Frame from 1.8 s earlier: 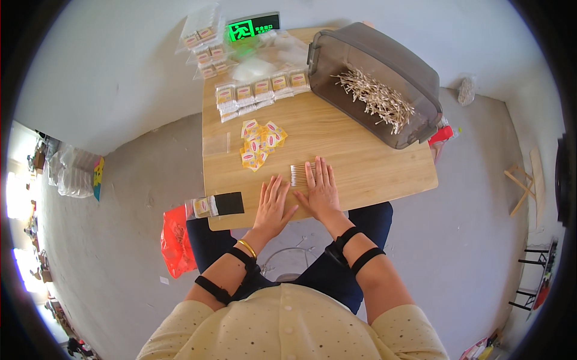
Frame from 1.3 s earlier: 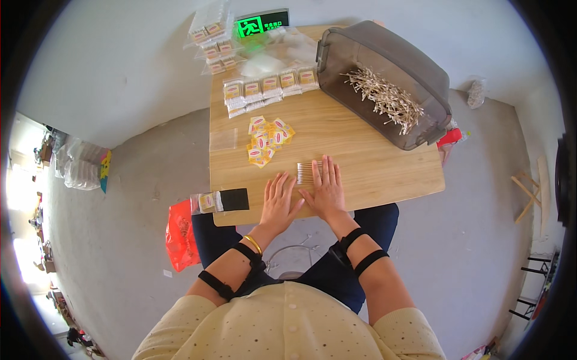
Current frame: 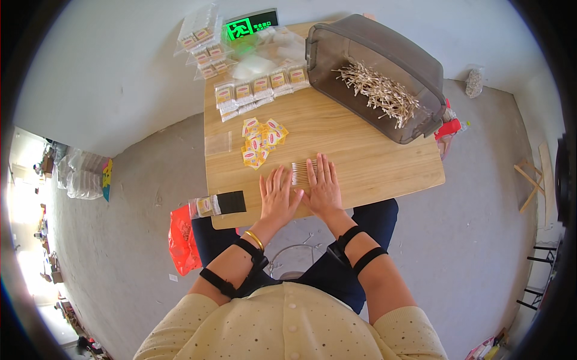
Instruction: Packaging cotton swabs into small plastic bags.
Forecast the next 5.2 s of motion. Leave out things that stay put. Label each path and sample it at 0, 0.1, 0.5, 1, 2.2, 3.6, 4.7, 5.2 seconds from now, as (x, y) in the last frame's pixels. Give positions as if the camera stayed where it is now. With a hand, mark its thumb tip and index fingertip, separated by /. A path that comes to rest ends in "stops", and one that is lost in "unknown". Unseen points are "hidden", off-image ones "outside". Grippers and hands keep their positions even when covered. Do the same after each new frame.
row of cotton swabs: (304, 173) (304, 173) (304, 173) hidden (255, 194) (225, 202) (220, 204) hidden
small labeled bag of cotton swabs: (205, 206) (205, 206) (205, 206) (205, 206) (205, 206) (221, 204) (219, 204) (215, 204)
left hand: (301, 192)/(290, 171) (301, 191)/(290, 170) (303, 188)/(291, 166) (263, 196)/(251, 176) (244, 197)/(231, 179) (203, 194)/(215, 201) (208, 201)/(213, 200) (216, 202)/(217, 200)

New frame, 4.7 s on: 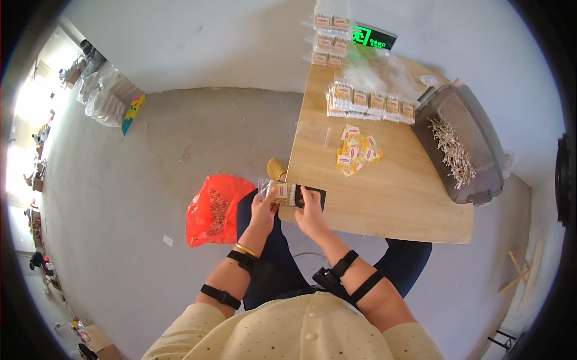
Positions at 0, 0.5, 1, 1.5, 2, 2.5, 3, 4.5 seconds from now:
small labeled bag of cotton swabs: (279, 192) (271, 190) (267, 187) (257, 181) (319, 183) (359, 220) (375, 226) (358, 207)
left hand: (270, 185)/(274, 186) (277, 189)/(276, 186) (273, 186)/(272, 182) (259, 181)/(263, 173) (307, 187)/(314, 177) (356, 207)/(352, 196) (368, 210)/(366, 206) (354, 202)/(347, 197)
right hand: (295, 209)/(304, 184) (281, 202)/(284, 186) (283, 203)/(279, 196) (279, 193)/(281, 193) (343, 189)/(344, 187) (374, 205)/(372, 202) (385, 208)/(383, 207) (359, 207)/(364, 210)

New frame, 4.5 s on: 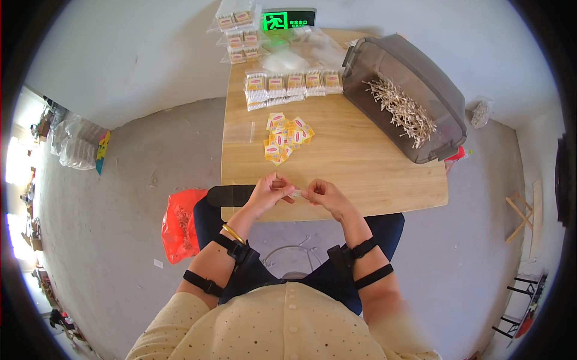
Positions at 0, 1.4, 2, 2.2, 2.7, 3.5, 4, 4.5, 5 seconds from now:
small labeled bag of cotton swabs: (297, 193) (295, 236) (303, 295) (292, 283) (276, 170) (274, 82) stops
small empty clear plastic bag: (240, 132) (240, 132) (240, 132) (240, 132) (240, 132) (240, 132) (216, 139) (245, 191) (262, 205)
left hand: (293, 189)/(287, 185) (287, 219)/(289, 204) (305, 269)/(304, 255) (297, 259)/(292, 246) (285, 179)/(283, 179) (275, 96)/(276, 108) (220, 142)/(210, 145) (246, 188)/(245, 182) (265, 207)/(258, 204)
right hand: (300, 193)/(308, 195) (331, 204)/(331, 203) (307, 229)/(303, 220) (304, 224)/(300, 215) (309, 185)/(301, 177) (328, 181)/(321, 184) (320, 184)/(314, 186) (273, 187)/(273, 187) (266, 203)/(273, 203)

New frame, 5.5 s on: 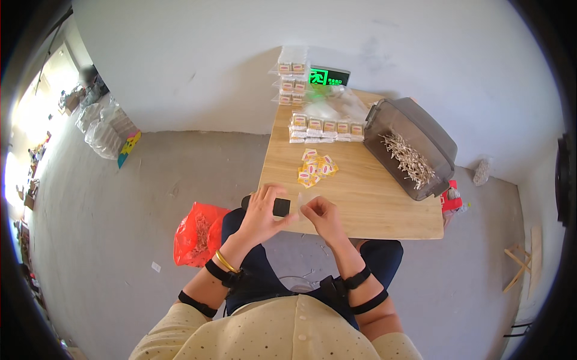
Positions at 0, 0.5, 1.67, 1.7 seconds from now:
small empty clear plastic bag: (296, 203) (279, 211) (247, 203) (247, 203)
left hand: (292, 219)/(283, 197) (287, 227)/(287, 198) (252, 218)/(256, 197) (254, 218)/(259, 197)
right hand: (302, 208)/(305, 211) (292, 215)/(294, 217) unknown

